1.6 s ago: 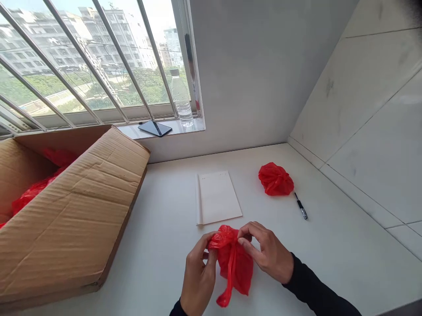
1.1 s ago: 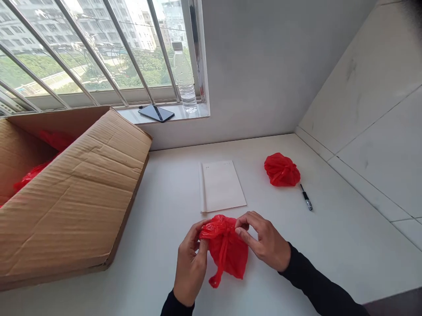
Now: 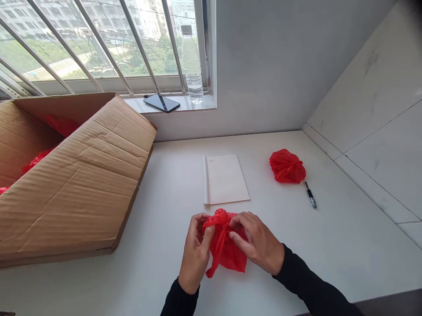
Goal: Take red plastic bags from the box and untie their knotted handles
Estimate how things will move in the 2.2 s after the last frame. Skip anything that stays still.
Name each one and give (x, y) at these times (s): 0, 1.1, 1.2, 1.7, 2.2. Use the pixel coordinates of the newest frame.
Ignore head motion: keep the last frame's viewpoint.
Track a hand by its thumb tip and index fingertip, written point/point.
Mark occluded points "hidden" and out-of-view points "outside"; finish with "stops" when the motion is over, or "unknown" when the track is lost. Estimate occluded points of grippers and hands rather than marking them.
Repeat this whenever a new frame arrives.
red plastic bag: (226, 242) (229, 239) (233, 240) (233, 231) (239, 238)
left hand: (214, 223)/(212, 216) (218, 232)/(216, 228) (224, 236)/(222, 228) (213, 232)/(212, 213) (231, 248)/(226, 223)
right hand: (235, 235)/(234, 232) (234, 239)/(234, 233) (233, 238)/(231, 235) (244, 225)/(243, 216) (246, 231)/(243, 214)

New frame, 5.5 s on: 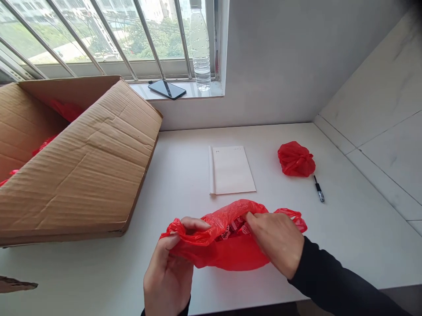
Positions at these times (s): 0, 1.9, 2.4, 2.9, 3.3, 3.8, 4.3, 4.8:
red plastic bag: (228, 241) (244, 240) (232, 236) (226, 291) (243, 289) (233, 264) (240, 261) (224, 240)
left hand: (182, 230)/(198, 227) (246, 246)/(246, 221) (232, 248)/(227, 221) (200, 228)/(218, 243) (253, 230)/(242, 259) (245, 230)/(236, 236) (211, 223)/(238, 215) (189, 236)/(195, 212)

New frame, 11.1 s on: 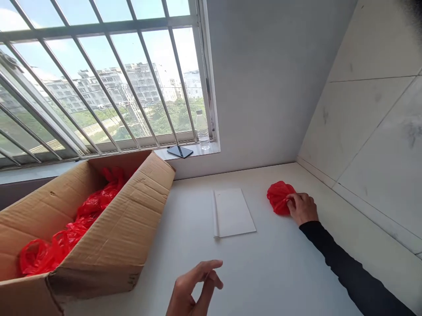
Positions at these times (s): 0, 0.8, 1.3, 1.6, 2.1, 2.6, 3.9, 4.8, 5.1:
red plastic bag: (280, 197) (245, 246) (239, 246) (237, 249) (239, 251) (240, 251) (236, 222) (242, 235) (243, 236)
white notebook: (233, 212) (233, 212) (233, 212) (233, 212) (233, 212) (233, 212) (232, 203) (221, 199) (221, 199)
right hand: (290, 201)/(288, 198) (262, 238)/(253, 236) (246, 248)/(239, 239) (246, 259)/(243, 253) (249, 255)/(249, 259) (252, 254)/(251, 258) (251, 222)/(247, 215) (253, 228)/(256, 229) (254, 231)/(254, 225)

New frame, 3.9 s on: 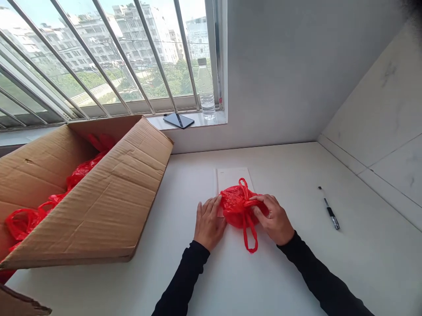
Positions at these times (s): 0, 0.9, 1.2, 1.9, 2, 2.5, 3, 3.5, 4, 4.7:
red plastic bag: (239, 206) (245, 224) (246, 225) (246, 222) (245, 219) (245, 222) (236, 226) (243, 234) (241, 232) (239, 230)
white notebook: (235, 184) (223, 182) stops
left hand: (224, 217)/(223, 197) (236, 224)/(242, 220) (241, 230)/(242, 216) (227, 210)/(228, 209) (221, 207)/(220, 207) (217, 198)/(226, 204) (251, 220)/(257, 215) (237, 216)/(242, 243) (233, 215)/(242, 214) (218, 223)/(221, 224)
right hand: (256, 208)/(252, 200) (260, 217)/(262, 218) (261, 221)/(261, 214) (269, 209)/(267, 209) (274, 207)/(273, 206) (277, 197)/(269, 193) (251, 219)/(247, 218) (260, 215)/(255, 221) (250, 228)/(249, 201) (277, 255)/(291, 249)

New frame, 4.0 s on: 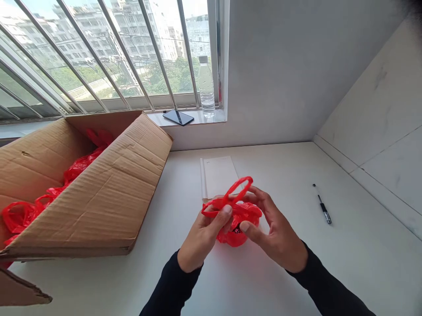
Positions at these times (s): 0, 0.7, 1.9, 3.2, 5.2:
left hand: (230, 207)/(239, 206) (216, 215)/(218, 216) (206, 214)/(209, 209) (216, 216)/(214, 218) (227, 213)/(230, 211)
right hand: (246, 218)/(245, 194) (271, 240)/(283, 231) (244, 239)/(236, 239) (237, 226)/(229, 225) (254, 236)/(244, 229)

